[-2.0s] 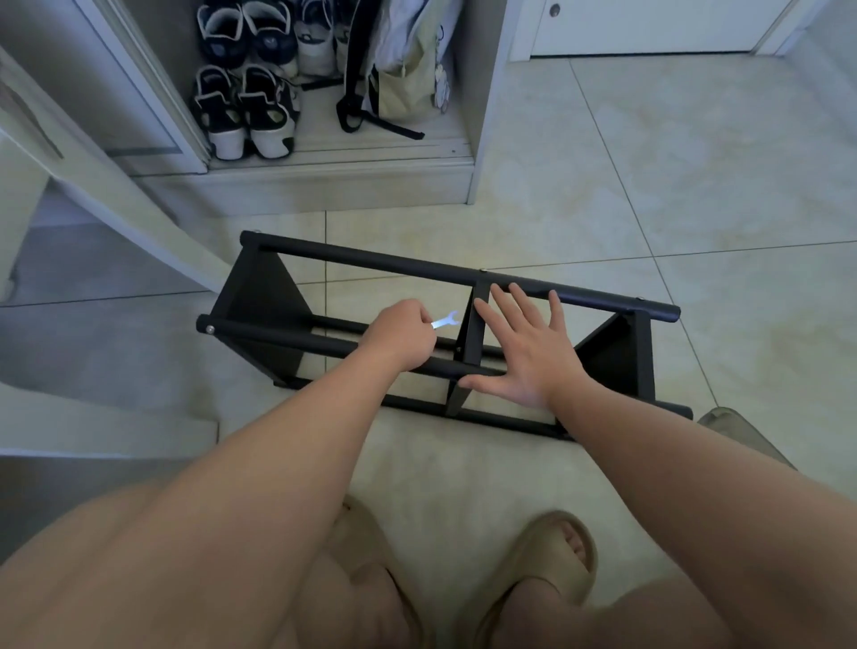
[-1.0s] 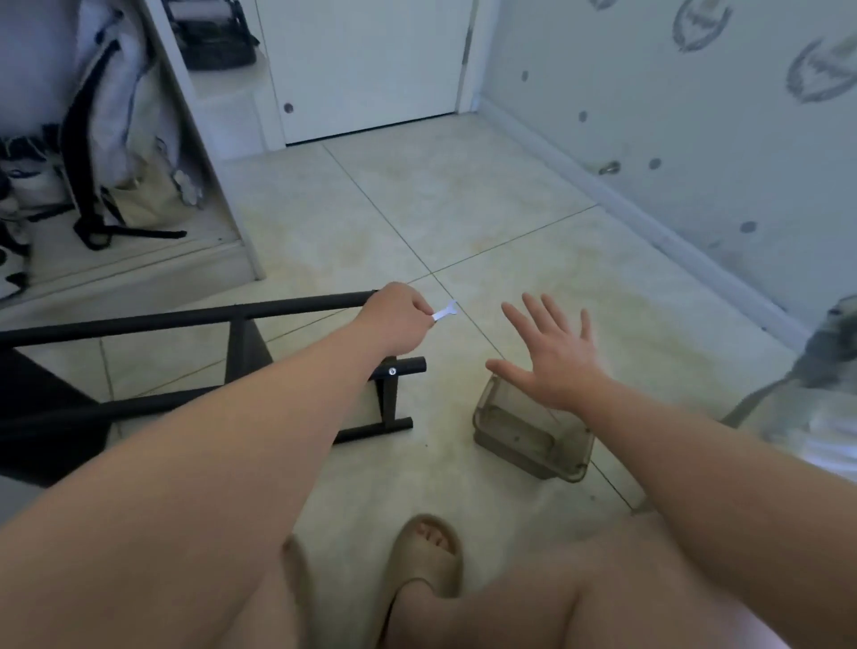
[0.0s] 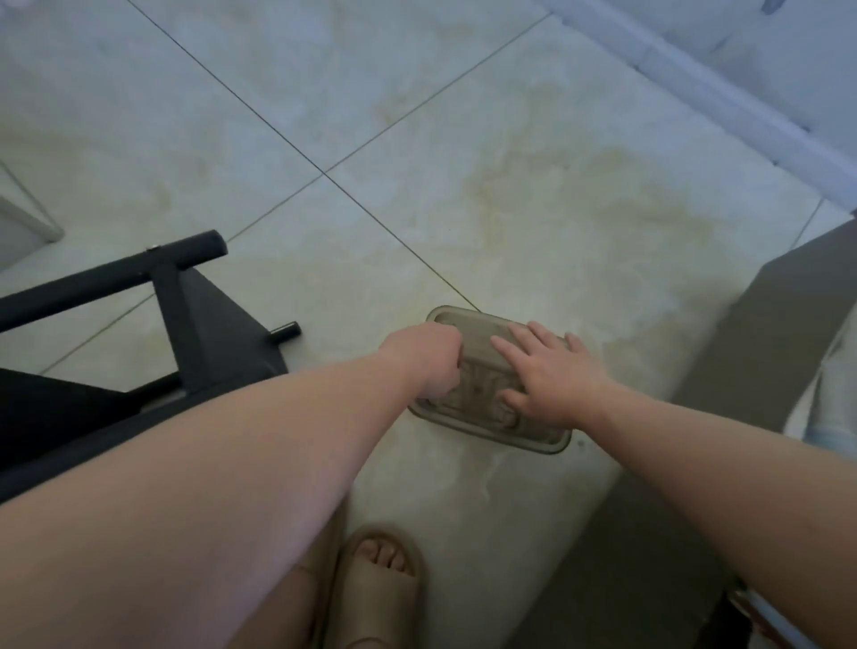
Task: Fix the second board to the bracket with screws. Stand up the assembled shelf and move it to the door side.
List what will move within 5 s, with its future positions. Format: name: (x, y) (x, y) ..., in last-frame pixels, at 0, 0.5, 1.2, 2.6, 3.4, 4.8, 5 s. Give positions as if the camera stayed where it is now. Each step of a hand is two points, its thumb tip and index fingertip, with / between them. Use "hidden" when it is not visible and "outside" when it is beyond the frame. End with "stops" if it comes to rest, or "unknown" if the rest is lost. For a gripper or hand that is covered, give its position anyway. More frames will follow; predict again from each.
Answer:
small silver wrench: (452, 372) (442, 388) (442, 388) hidden hidden hidden hidden
black three-tier shelf: (134, 401) (134, 401) (134, 401) (47, 169) outside outside outside
left hand: (449, 364)/(451, 363) (255, 400)/(273, 356) (67, 506)/(67, 424) unknown
right hand: (495, 387)/(493, 329) (406, 395)/(399, 299) (211, 427)/(157, 334) unknown

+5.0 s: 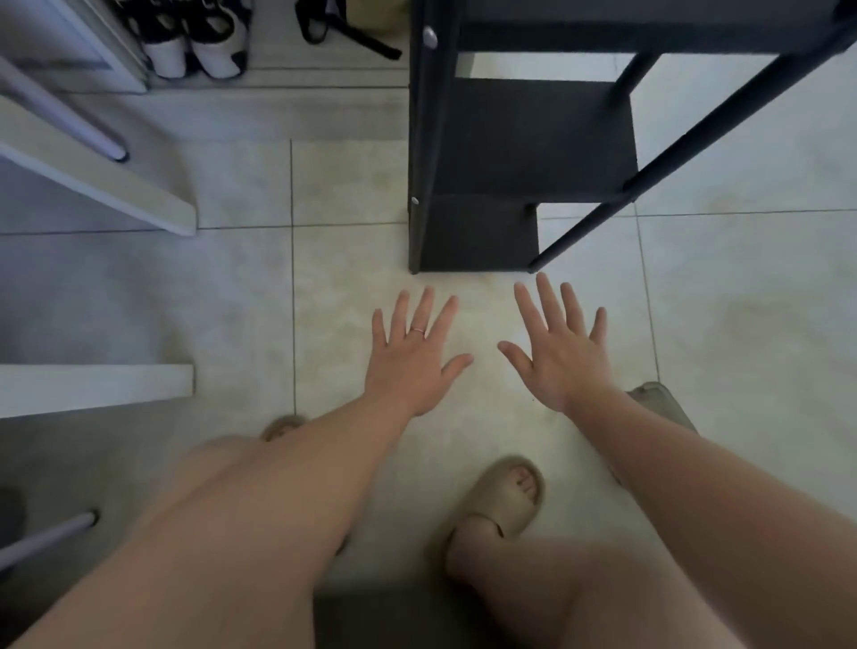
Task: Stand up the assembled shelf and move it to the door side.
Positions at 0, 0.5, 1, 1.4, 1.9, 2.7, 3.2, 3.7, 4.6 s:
black three-tier shelf: (529, 141) (529, 141) (529, 141) (529, 141) (523, 166) outside outside outside outside

